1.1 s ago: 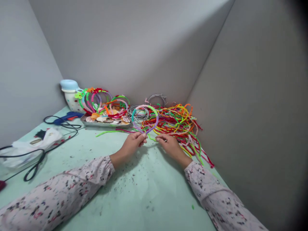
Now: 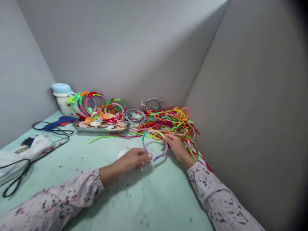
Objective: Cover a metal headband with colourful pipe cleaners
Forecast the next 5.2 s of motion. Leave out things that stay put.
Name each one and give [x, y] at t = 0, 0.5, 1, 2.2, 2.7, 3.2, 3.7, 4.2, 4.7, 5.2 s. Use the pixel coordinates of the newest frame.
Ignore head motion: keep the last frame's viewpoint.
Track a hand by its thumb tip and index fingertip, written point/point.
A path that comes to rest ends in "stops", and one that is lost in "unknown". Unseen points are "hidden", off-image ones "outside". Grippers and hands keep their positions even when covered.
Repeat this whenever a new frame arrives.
multicoloured pipe-cleaner-wrapped headband: [155, 145] [147, 155] stops
red pipe cleaner: hidden hidden hidden hidden hidden [182, 132] [187, 125] [178, 116] [168, 118] [161, 123]
left hand: [153, 155]/[150, 161] [141, 132]/[139, 133] [140, 132]/[140, 134] [141, 130]/[142, 132] [141, 130]/[142, 132] [141, 132]/[142, 133] [141, 132]/[142, 133] [141, 130]/[142, 132] [142, 128]/[144, 131] [147, 136]/[149, 137]
right hand: [163, 137]/[161, 138] [156, 143]/[154, 143] [176, 131]/[174, 132] [169, 133]/[168, 134] [172, 134]/[172, 135] [173, 124]/[175, 131] [182, 114]/[179, 119] [178, 115]/[177, 116] [165, 119]/[165, 120] [159, 122]/[160, 123]

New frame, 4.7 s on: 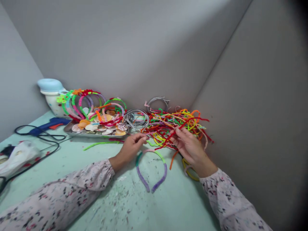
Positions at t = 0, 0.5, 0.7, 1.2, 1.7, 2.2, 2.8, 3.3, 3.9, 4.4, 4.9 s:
red pipe cleaner: [180, 128] [170, 132] [171, 132] [182, 130] [184, 131] [173, 130] hidden hidden hidden hidden hidden
purple pipe cleaner: hidden hidden hidden hidden hidden hidden hidden [150, 133] [157, 132] [159, 128] [168, 122]
left hand: [147, 138]/[149, 141] [152, 148]/[155, 149] [151, 147]/[154, 148] [147, 139]/[148, 144] [146, 138]/[147, 143] [146, 139]/[147, 142] [145, 141]/[148, 134] [146, 139]/[146, 135] [146, 137]/[144, 145] [135, 132]/[136, 139] [140, 130]/[140, 136]
right hand: [176, 129]/[176, 129] [169, 133]/[169, 133] [171, 132]/[171, 131] [186, 125]/[186, 125] [192, 123]/[189, 124] [200, 124]/[199, 123] [170, 130]/[168, 127] [156, 131]/[154, 131] [161, 132]/[159, 129] [173, 127]/[171, 122] [185, 123]/[187, 118]

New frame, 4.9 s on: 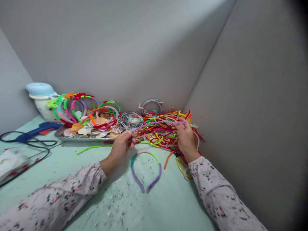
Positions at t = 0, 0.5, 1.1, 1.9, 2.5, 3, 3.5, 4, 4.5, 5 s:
purple pipe cleaner: [161, 123] [183, 144] [177, 144] [179, 141] [174, 140] [168, 143] [166, 144] [170, 145] [172, 144] [172, 141]
left hand: [133, 132]/[134, 137] [151, 155]/[151, 161] [149, 166]/[148, 167] [152, 166]/[149, 167] [147, 166]/[146, 168] [151, 176]/[149, 179] [148, 173]/[146, 177] [155, 168]/[154, 174] [154, 170]/[151, 173] [149, 172]/[144, 179]
right hand: [177, 122]/[178, 118] [155, 147]/[152, 148] [159, 152]/[158, 159] [158, 153]/[159, 161] [158, 155]/[160, 163] [159, 153]/[159, 161] [159, 151]/[160, 160] [160, 153]/[162, 162] [162, 151]/[158, 153] [161, 151]/[165, 161]

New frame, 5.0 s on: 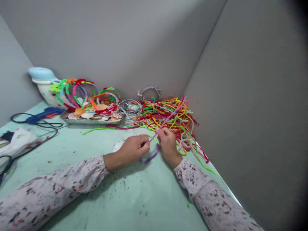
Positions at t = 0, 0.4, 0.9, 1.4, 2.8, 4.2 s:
purple pipe cleaner: [167, 119] [165, 121] [164, 121] [161, 120] [164, 113] [122, 123]
left hand: [147, 145]/[143, 149] [147, 145]/[142, 150] [154, 145]/[153, 147] [151, 143]/[152, 144] [147, 135]/[147, 137] [148, 136]/[146, 134]
right hand: [157, 128]/[161, 137] [157, 129]/[161, 138] [155, 131]/[158, 140] [154, 131]/[157, 139] [147, 140]/[147, 142] [179, 142]/[176, 138]

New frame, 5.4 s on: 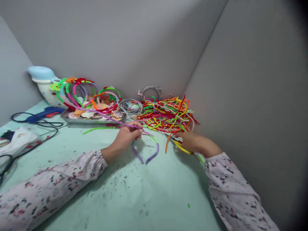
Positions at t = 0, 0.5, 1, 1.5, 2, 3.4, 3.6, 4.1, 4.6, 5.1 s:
purple pipe cleaner: [117, 121] [115, 119] [117, 119] [120, 120] [121, 121] [121, 128] [122, 128] stops
scissors with yellow and red handles: hidden [182, 130] [183, 132] [165, 138] [163, 138] [160, 138] stops

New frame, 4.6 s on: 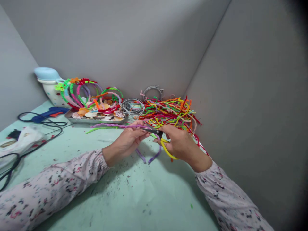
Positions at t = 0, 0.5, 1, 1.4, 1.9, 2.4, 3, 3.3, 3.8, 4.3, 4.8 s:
purple pipe cleaner: [123, 126] [125, 126] [143, 113] [139, 120] [136, 121] [141, 115] [162, 121] [165, 121] [167, 117] [169, 124] [167, 122]
scissors with yellow and red handles: [162, 138] [162, 137] [166, 133] [161, 137] [175, 128] [181, 140] [186, 145] [186, 145] [186, 145] hidden hidden
left hand: [150, 132]/[146, 127] [149, 131]/[146, 127] [148, 127]/[147, 123] [148, 130]/[149, 125] [148, 127]/[147, 127] [153, 133]/[153, 132] [158, 144]/[156, 146] [158, 142]/[154, 147] [157, 139]/[155, 142] [156, 141]/[153, 145] [151, 130]/[150, 132]
right hand: [156, 141]/[158, 132] [156, 141]/[158, 133] [160, 137]/[161, 128] [156, 141]/[157, 132] [172, 131]/[171, 123] [173, 132]/[172, 129] [161, 128]/[160, 133] [163, 127]/[162, 133] [162, 125]/[163, 129] [168, 123]/[170, 129] [170, 120]/[171, 125]

